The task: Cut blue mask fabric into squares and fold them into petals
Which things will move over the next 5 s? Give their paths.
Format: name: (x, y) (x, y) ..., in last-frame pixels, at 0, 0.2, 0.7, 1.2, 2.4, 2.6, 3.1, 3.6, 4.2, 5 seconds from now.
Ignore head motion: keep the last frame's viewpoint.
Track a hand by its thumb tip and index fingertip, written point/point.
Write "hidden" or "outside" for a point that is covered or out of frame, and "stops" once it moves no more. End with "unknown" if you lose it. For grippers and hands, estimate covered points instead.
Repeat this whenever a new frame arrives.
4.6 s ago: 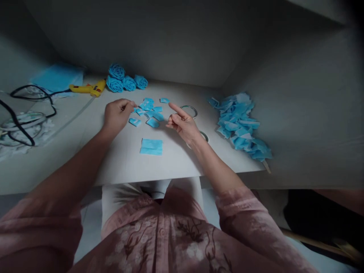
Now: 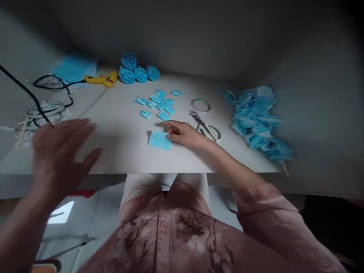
blue and white mask fabric square: (160, 140) (161, 138) (163, 124) (167, 118) (165, 118) (167, 119) (166, 109) (163, 107) (164, 107) (162, 111)
left hand: (104, 148)/(98, 127) (146, 131)/(147, 121) (155, 120)/(154, 105) (103, 165)/(111, 158) (166, 97)/(169, 109) (160, 96)/(169, 111) (155, 91)/(156, 118) (163, 110)/(161, 113) (166, 110)/(166, 116) (167, 112)/(166, 122)
right hand: (167, 137)/(158, 126) (167, 136)/(159, 122) (166, 125)/(160, 106) (172, 120)/(167, 104) (169, 115)/(171, 115) (172, 116)/(167, 111) (177, 104)/(175, 106) (177, 106)/(174, 97) (175, 109)/(175, 107) (169, 115)/(169, 117)

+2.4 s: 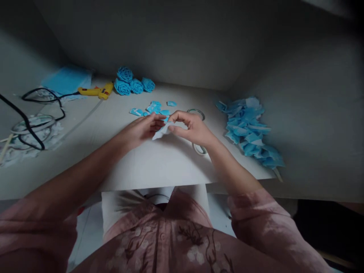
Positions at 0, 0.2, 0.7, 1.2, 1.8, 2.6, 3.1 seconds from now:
blue and white mask fabric square: (163, 130) (165, 131) (164, 121) (161, 119) (162, 119) (160, 123) (163, 123)
left hand: (164, 110)/(166, 121) (159, 109)/(166, 122) (153, 104)/(154, 130) (161, 122)/(159, 125) (164, 122)/(163, 127) (165, 124)/(164, 134) (163, 124)/(162, 131)
right hand: (167, 128)/(169, 128) (169, 128)/(164, 123) (174, 116)/(173, 118) (175, 118)/(171, 110) (173, 121)/(172, 119) (167, 127)/(166, 128) (169, 125)/(166, 128)

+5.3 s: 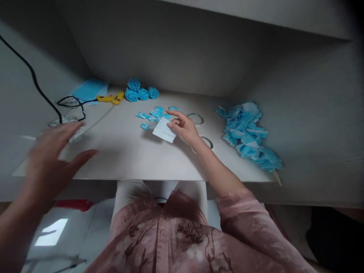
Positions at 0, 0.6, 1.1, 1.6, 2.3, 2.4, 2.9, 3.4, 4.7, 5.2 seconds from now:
blue and white mask fabric square: (165, 130) (165, 119) (161, 118) (162, 118) (166, 123) (167, 123) (166, 121) (162, 117) (164, 120) (166, 121)
left hand: (108, 145)/(103, 123) (169, 120)/(167, 124) (164, 120)/(163, 124) (166, 123)/(164, 129) (165, 128)/(163, 133) (165, 129)/(164, 132) (163, 121)/(161, 126) (163, 122)/(164, 125) (167, 124)/(167, 123) (166, 128)/(164, 115)
right hand: (166, 123)/(165, 112) (179, 114)/(174, 103) (168, 123)/(169, 123) (167, 121)/(173, 123) (169, 124)/(170, 112) (168, 125)/(169, 114) (167, 126)/(169, 113) (173, 123)/(172, 107) (167, 126)/(169, 127) (166, 125)/(170, 114)

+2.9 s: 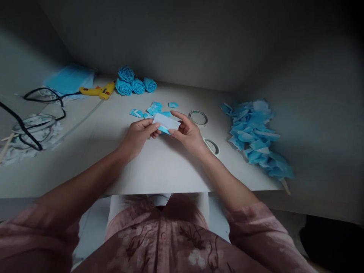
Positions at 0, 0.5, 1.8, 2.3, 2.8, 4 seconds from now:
blue and white mask fabric square: (166, 124) (161, 119) (163, 122) (166, 123) (169, 123) (166, 137)
left hand: (162, 124)/(160, 128) (163, 124)/(163, 127) (168, 128)/(167, 125) (166, 132)/(163, 114) (166, 127)/(167, 124) (169, 130)/(164, 138)
right hand: (167, 130)/(169, 112) (174, 127)/(174, 107) (167, 130)/(169, 130) (166, 129)/(171, 114) (165, 130)/(172, 109) (172, 131)/(163, 131)

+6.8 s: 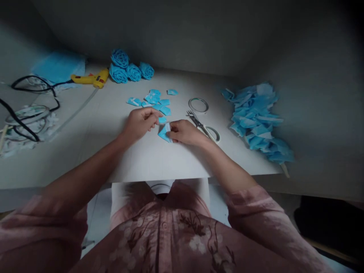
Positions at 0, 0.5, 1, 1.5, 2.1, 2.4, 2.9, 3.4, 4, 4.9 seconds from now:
thin white tape roll: (198, 105) (198, 105) (198, 105) (197, 105) (188, 111) (176, 125) (166, 107) (163, 106) (163, 108) (170, 116)
white-handled scissors: (202, 127) (202, 127) (202, 127) (202, 127) (202, 127) (202, 127) (201, 130) (222, 123) (182, 142) (177, 138)
left hand: (156, 117)/(159, 120) (162, 134)/(163, 135) (163, 134)/(164, 135) (163, 134)/(164, 135) (161, 116)/(160, 120) (170, 126)/(172, 127) (159, 110)/(157, 120) (154, 108)/(155, 114) (154, 100)/(154, 121) (160, 105)/(156, 128)
right hand: (169, 135)/(172, 138) (174, 126)/(174, 128) (205, 110)/(201, 110) (203, 113)/(199, 112) (200, 101)/(198, 111) (179, 115)/(180, 121) (204, 135)/(205, 129) (214, 133)/(209, 117) (198, 145)/(169, 143) (193, 130)/(162, 141)

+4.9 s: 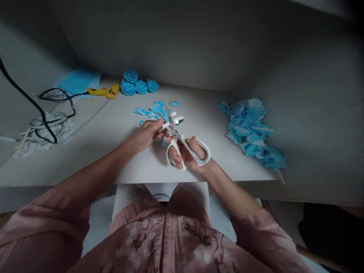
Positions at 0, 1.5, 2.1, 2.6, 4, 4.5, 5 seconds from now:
thin white tape roll: (173, 124) (172, 121) (172, 121) (173, 122) (193, 92) (204, 112) (198, 112)
white-handled scissors: (180, 140) (183, 144) (183, 144) (189, 143) (203, 154) (228, 138) (211, 140)
left hand: (166, 114)/(161, 133) (166, 116)/(164, 132) (169, 127)/(163, 140) (167, 128)/(162, 140) (197, 100)/(192, 107) (205, 109)/(202, 118) (187, 133)/(187, 132)
right hand: (193, 134)/(167, 145) (194, 143)/(172, 150) (196, 141)/(167, 149) (200, 140)/(176, 152) (197, 163)/(190, 152) (240, 139)/(211, 136) (209, 146)/(210, 129)

